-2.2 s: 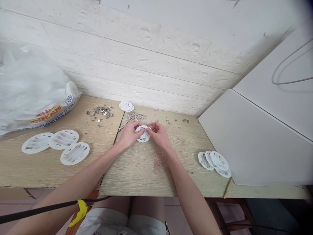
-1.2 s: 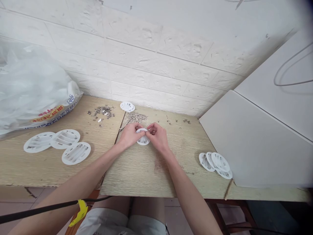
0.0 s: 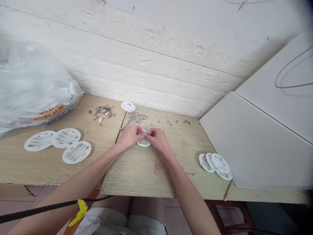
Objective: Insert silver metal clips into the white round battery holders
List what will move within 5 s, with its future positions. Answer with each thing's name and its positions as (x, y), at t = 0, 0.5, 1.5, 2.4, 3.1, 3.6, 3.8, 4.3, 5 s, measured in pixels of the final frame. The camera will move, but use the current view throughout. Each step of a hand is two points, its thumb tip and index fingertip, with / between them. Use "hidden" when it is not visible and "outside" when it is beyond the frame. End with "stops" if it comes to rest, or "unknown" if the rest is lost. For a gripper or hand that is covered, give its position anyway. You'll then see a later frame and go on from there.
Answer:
white round battery holder: (144, 140) (144, 142) (145, 133) (144, 131) (145, 130) (143, 131) (145, 131) (146, 131) (141, 127)
small blue-handled screwdriver: (148, 133) (147, 134) (153, 127) (150, 125) (170, 122) (161, 123) (160, 124) (157, 123) (152, 126)
left hand: (144, 136)/(143, 135) (143, 136)/(143, 133) (149, 127)/(147, 131) (148, 129)/(147, 127) (146, 128)/(144, 123) (148, 126)/(146, 125) (148, 127)/(146, 124) (150, 128)/(147, 124) (144, 127)/(142, 125)
right hand: (148, 137)/(149, 138) (148, 137)/(148, 138) (150, 126)/(148, 127) (147, 126)/(145, 124) (168, 118)/(162, 123) (159, 122)/(157, 128) (158, 122)/(156, 129) (156, 123)/(157, 131) (150, 127)/(151, 128)

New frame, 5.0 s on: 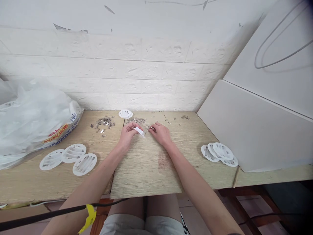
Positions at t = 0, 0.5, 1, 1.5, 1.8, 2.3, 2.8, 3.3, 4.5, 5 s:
white round battery holder: (139, 131) (139, 132) (139, 133) (139, 132) (139, 132) (140, 131) (142, 132) (146, 133) stops
left hand: (142, 131)/(139, 129) (142, 133)/(139, 131) (141, 133)/(139, 131) (142, 133)/(139, 131) (142, 133)/(139, 130) (141, 129)/(140, 122) (144, 131)/(143, 125) (149, 132)/(148, 126) (147, 126)/(150, 128) (147, 125)/(148, 131)

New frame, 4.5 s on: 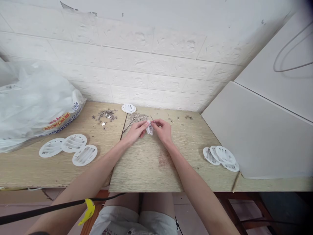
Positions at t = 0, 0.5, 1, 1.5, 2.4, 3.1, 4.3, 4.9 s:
left hand: (151, 123)/(153, 125) (150, 122)/(151, 128) (150, 122)/(150, 129) (151, 123)/(150, 131) (146, 121)/(146, 130) (150, 126)/(151, 129) (147, 132)/(152, 127) (145, 127)/(150, 121)
right hand: (152, 123)/(151, 122) (152, 124)/(151, 124) (152, 124)/(151, 124) (153, 124)/(154, 126) (151, 127)/(152, 127) (151, 127)/(150, 127) (149, 127)/(150, 129) (150, 126)/(152, 130)

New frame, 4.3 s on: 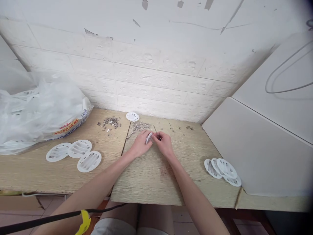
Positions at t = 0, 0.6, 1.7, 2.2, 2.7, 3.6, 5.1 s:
small blue-handled screwdriver: (156, 133) (156, 132) (157, 132) (164, 130) (159, 131) (165, 131) (158, 136)
left hand: (150, 141)/(155, 136) (149, 136)/(153, 131) (151, 136)/(153, 129) (145, 133)/(148, 128) (149, 139)/(154, 133) (152, 136)/(155, 134) (147, 134)/(149, 131)
right hand: (152, 136)/(153, 138) (153, 136)/(155, 139) (154, 136)/(155, 139) (159, 133)/(160, 136) (152, 136)/(155, 134) (154, 136)/(162, 133) (156, 134)/(155, 137)

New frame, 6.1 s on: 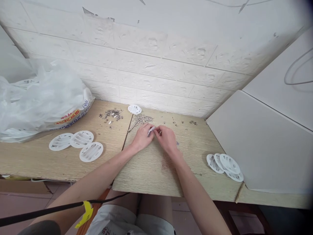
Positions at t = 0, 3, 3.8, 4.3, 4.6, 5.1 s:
small blue-handled screwdriver: (158, 132) (271, 173) (204, 156) (186, 143) (188, 144) (192, 145)
left hand: (151, 132)/(156, 130) (151, 135)/(157, 132) (151, 131)/(153, 123) stops
right hand: (155, 131)/(154, 132) outside (201, 139)/(204, 137) (184, 144)/(181, 144) (184, 144)/(182, 143) (189, 141)/(184, 140)

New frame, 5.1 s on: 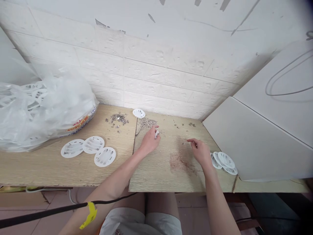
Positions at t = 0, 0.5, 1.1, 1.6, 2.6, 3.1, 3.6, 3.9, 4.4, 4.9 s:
small blue-handled screwdriver: (194, 145) (190, 147) (193, 160) (184, 155) (183, 136) (203, 132) (163, 132) (163, 132) (164, 129) (168, 134)
left hand: (158, 135)/(159, 127) (158, 136)/(159, 127) (158, 136)/(158, 126) (156, 135)/(155, 125) (154, 133)/(152, 124) (154, 133)/(153, 125) (158, 128)/(159, 132) (161, 130)/(162, 133) (160, 128)/(162, 132) (155, 130)/(156, 125)
right hand: (192, 142)/(186, 141) (189, 144)/(183, 142) (207, 144)/(190, 144) (180, 148)/(170, 153) (185, 139)/(185, 139) (199, 126)/(199, 124) (160, 132)/(159, 133) (161, 132)/(161, 136) (162, 133)/(162, 135) (165, 132)/(164, 137)

